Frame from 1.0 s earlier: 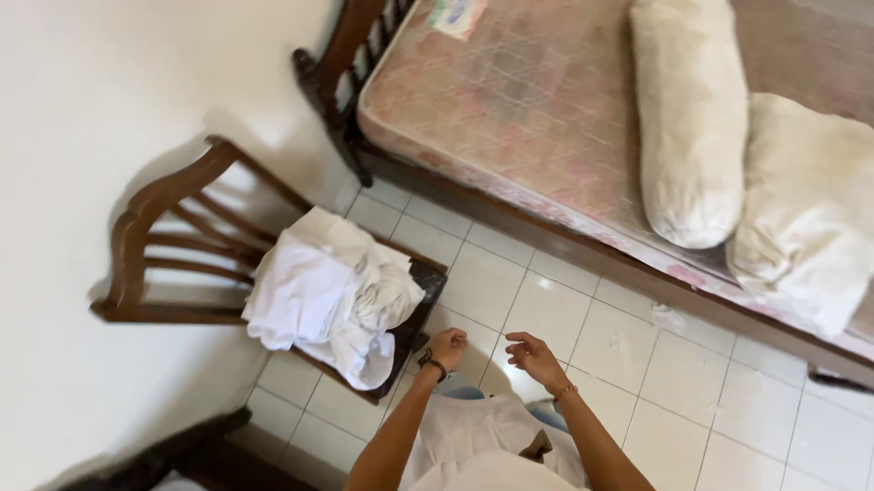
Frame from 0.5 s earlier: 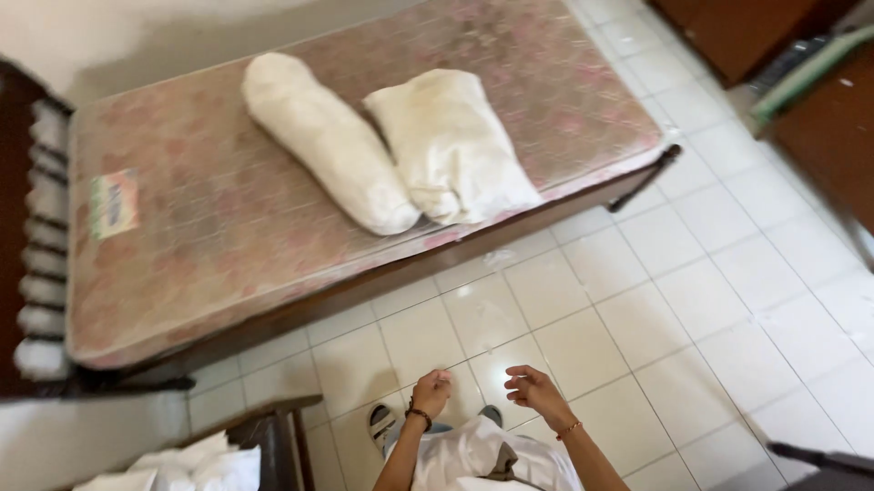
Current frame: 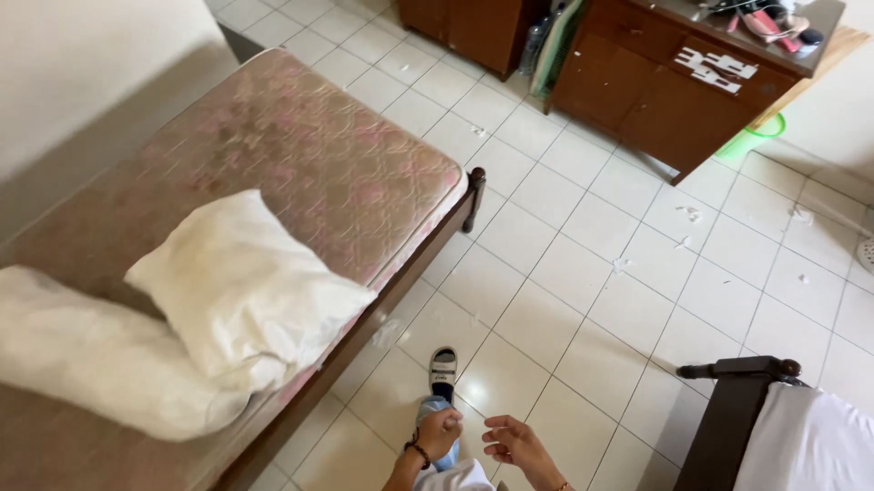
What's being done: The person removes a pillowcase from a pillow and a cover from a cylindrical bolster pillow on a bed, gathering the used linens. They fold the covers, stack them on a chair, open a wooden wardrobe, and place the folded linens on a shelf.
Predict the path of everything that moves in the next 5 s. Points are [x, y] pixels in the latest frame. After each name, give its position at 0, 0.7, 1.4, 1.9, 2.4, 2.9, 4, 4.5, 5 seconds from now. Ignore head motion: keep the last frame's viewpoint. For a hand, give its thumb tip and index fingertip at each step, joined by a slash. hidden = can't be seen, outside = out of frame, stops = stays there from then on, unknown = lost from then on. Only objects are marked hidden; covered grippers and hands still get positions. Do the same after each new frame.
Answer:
right wooden wardrobe door: [483, 30] [483, 30] [483, 30] [483, 30] [483, 30] [483, 30] outside outside outside
left hand: [461, 425]/[460, 417] [529, 208]/[531, 205] [540, 113]/[539, 113] outside outside outside outside outside outside
right hand: [497, 430]/[488, 426] [571, 216]/[550, 215] [563, 64]/[556, 69] outside/[504, 3] outside outside outside unknown

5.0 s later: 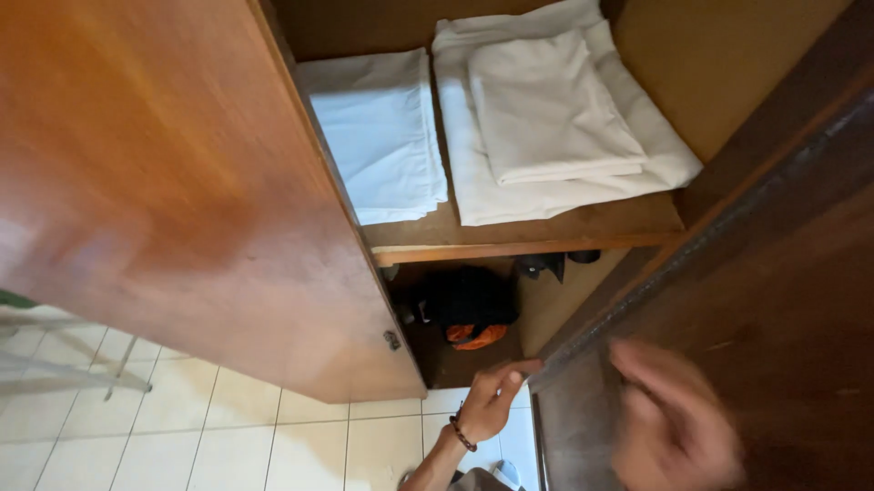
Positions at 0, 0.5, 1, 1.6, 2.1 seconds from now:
folded white linen: [377, 136] [377, 136] [440, 157] [619, 175] [750, 100]
left hand: [519, 374]/[536, 368] [519, 353]/[543, 339] [519, 326]/[526, 289] [475, 190]/[502, 153] [575, 44]/[605, 49]
right hand: [636, 386]/[640, 363] [483, 236]/[467, 207] [479, 199]/[464, 193] [706, 110]/[697, 108] [811, 153]/[804, 147]

